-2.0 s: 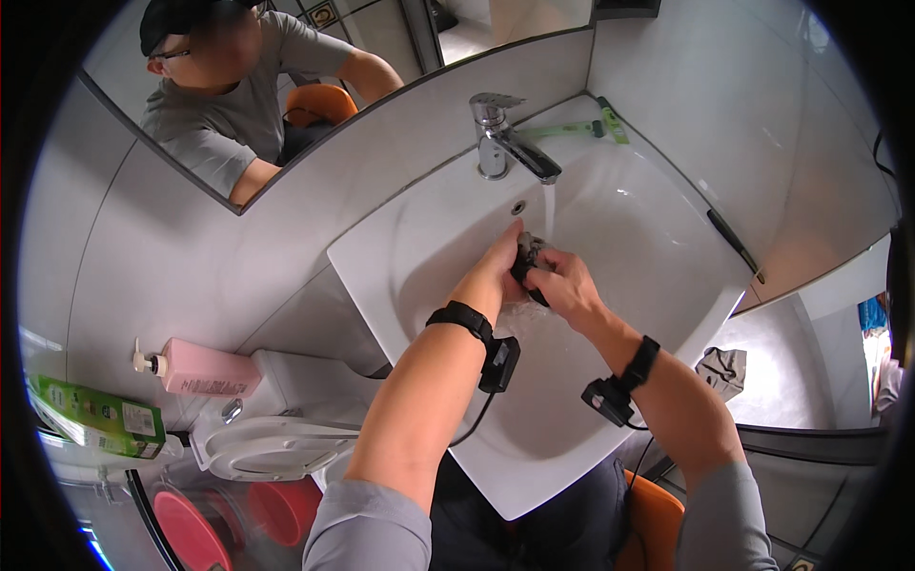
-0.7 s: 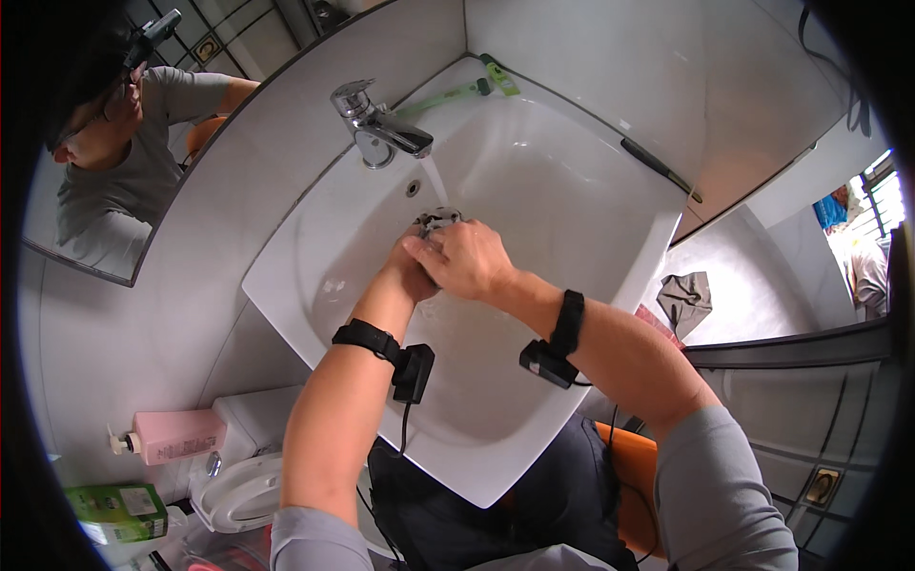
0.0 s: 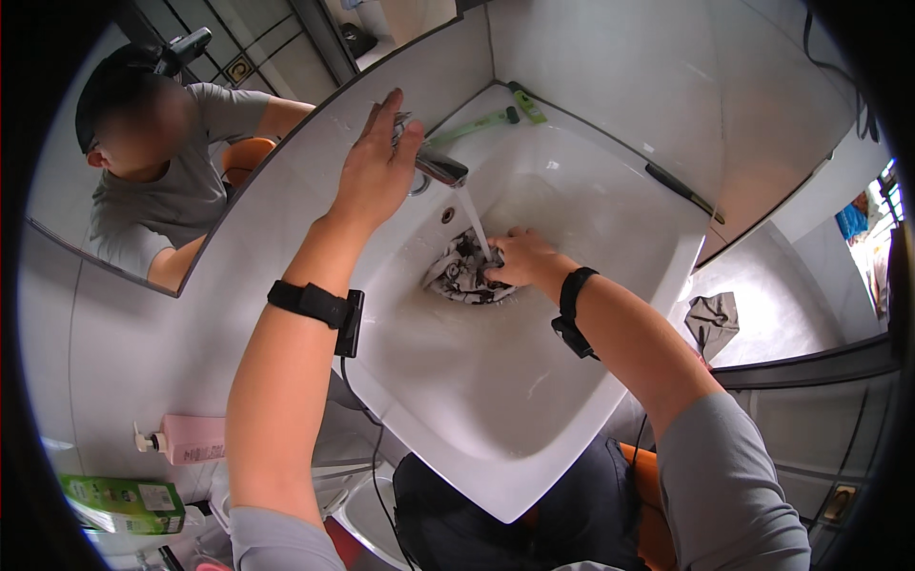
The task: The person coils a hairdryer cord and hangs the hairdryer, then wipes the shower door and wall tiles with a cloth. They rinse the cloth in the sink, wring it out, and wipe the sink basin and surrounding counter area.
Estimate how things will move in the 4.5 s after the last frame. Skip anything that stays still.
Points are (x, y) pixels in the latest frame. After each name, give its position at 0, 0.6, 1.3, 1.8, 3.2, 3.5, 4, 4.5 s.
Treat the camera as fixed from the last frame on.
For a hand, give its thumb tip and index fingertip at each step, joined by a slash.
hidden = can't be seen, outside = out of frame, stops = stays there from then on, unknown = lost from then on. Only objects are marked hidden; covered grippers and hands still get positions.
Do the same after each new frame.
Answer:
grey cloth with black pattern: (466, 270) (464, 291) (497, 260) (487, 280) (501, 253) (519, 277) (207, 319) (322, 149)
left hand: (419, 122)/(396, 92) (443, 256)/(456, 283) (459, 250)/(470, 252) (463, 250)/(486, 259) (486, 240)/(488, 250) (500, 241)/(476, 224) (218, 317)/(179, 308) (325, 181)/(336, 144)
right hand: (491, 277)/(491, 243) (465, 279)/(471, 267) (508, 219)/(525, 201) (480, 283)/(474, 279) (502, 225)/(495, 237) (516, 217)/(510, 234) (587, 287)/(584, 268) (602, 309)/(607, 295)

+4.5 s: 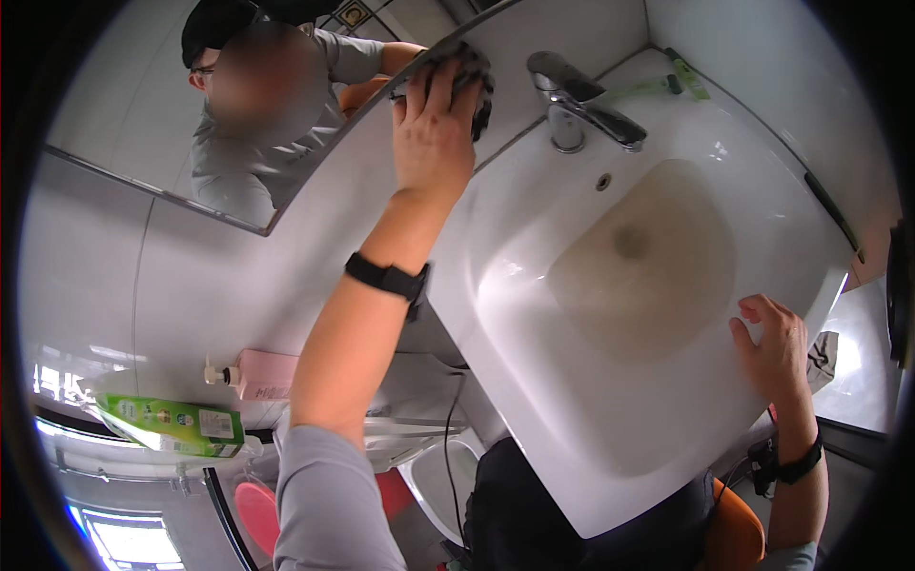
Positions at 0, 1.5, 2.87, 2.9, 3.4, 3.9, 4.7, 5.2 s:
grey cloth with black pattern: (460, 89) (185, 191) (263, 277) (260, 276) (418, 314) (402, 211) (414, 165) (414, 178)
left hand: (462, 124)/(477, 85) (196, 182)/(157, 162) (287, 284)/(234, 281) (275, 276)/(222, 275) (420, 307)/(406, 310) (398, 228)/(405, 192) (410, 187)/(425, 137) (413, 213)/(419, 164)
right hand: (742, 326)/(749, 312) (759, 313)/(762, 300) (766, 308)/(768, 304) (766, 308)/(769, 303) (767, 305)/(768, 304) (754, 312)/(759, 306) (741, 318)/(746, 315) (736, 319)/(744, 319)

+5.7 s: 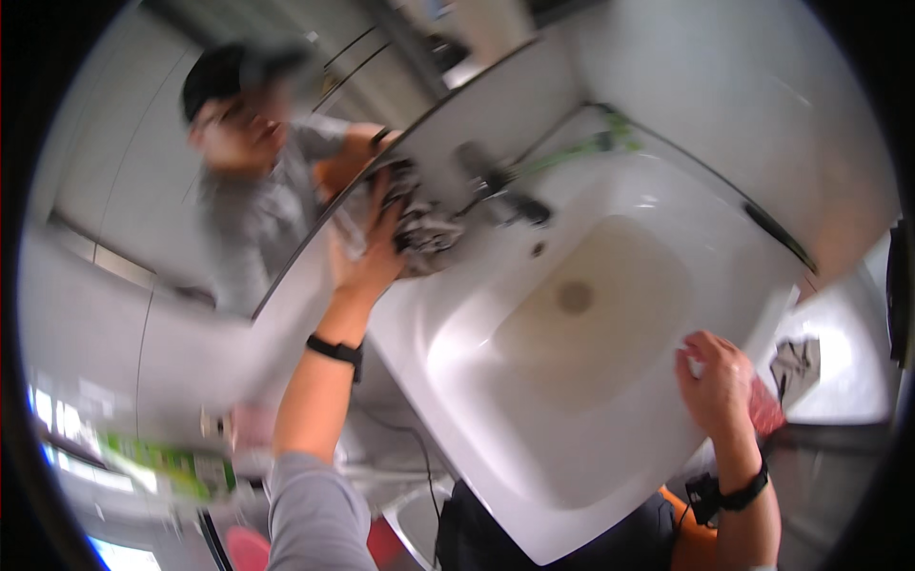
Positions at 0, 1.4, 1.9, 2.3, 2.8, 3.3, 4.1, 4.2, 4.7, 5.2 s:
grey cloth with black pattern: (400, 221) (247, 383) (345, 405) (440, 433) (435, 449) (433, 452) (379, 448) (350, 461) (256, 437) (180, 417)
pink pump bottle: (252, 427) (252, 427) (252, 427) (252, 427) (262, 441) (245, 474) (231, 477) stops
left hand: (389, 249)/(398, 198) (259, 363)/(216, 405) (342, 419)/(325, 402) (441, 472)/(408, 406) (259, 424)/(234, 453) (241, 463)/(225, 478) (384, 481)/(382, 455) (365, 480)/(366, 450) (236, 443)/(234, 435) (179, 395)/(158, 404)
right hand: (686, 354)/(693, 347) (695, 336)/(701, 335) (695, 333)/(695, 322) (455, 454)/(431, 401) (451, 451)/(432, 419) (452, 454)/(430, 421) (389, 465)/(365, 425) (369, 493)/(329, 442) (685, 363)/(675, 346) (708, 390)/(701, 386)

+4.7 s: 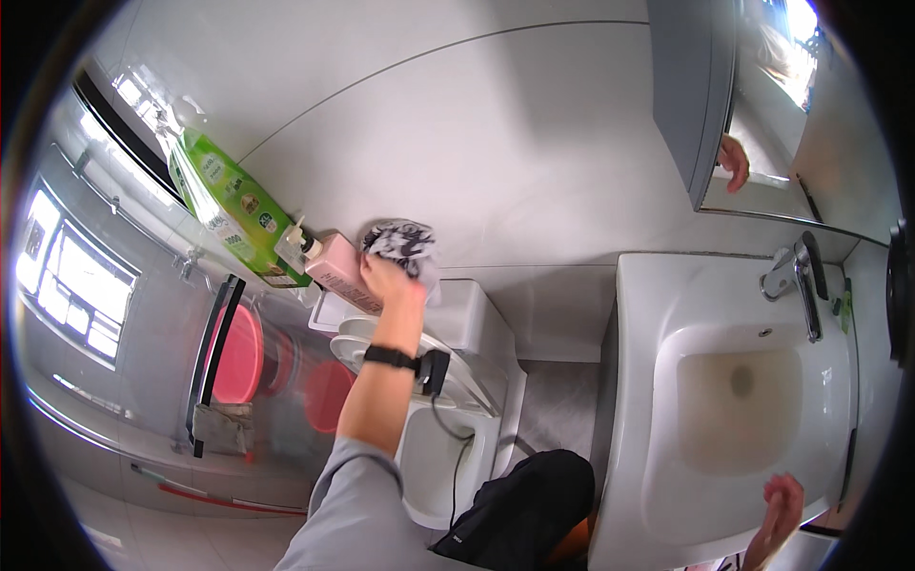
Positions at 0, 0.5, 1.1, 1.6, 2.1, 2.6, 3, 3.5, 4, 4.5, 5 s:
grey cloth with black pattern: (400, 251) (360, 171) (318, 89) (479, 232) outside (458, 161) (467, 254) (330, 145) hidden hidden hidden
left hand: (374, 240)/(375, 230) (384, 150)/(344, 138) (335, 52)/(310, 49) (510, 226)/(488, 203) outside (492, 154)/(481, 115) (458, 228)/(437, 215) (321, 97)/(291, 93) unknown
right hand: (781, 494)/(784, 479) (761, 524)/(759, 518) (758, 527)/(756, 520) (751, 521)/(752, 514) (752, 524)/(750, 519) (747, 525)/(748, 520) (752, 519)/(753, 513) (745, 521)/(746, 515) (712, 555)/(712, 547) unknown

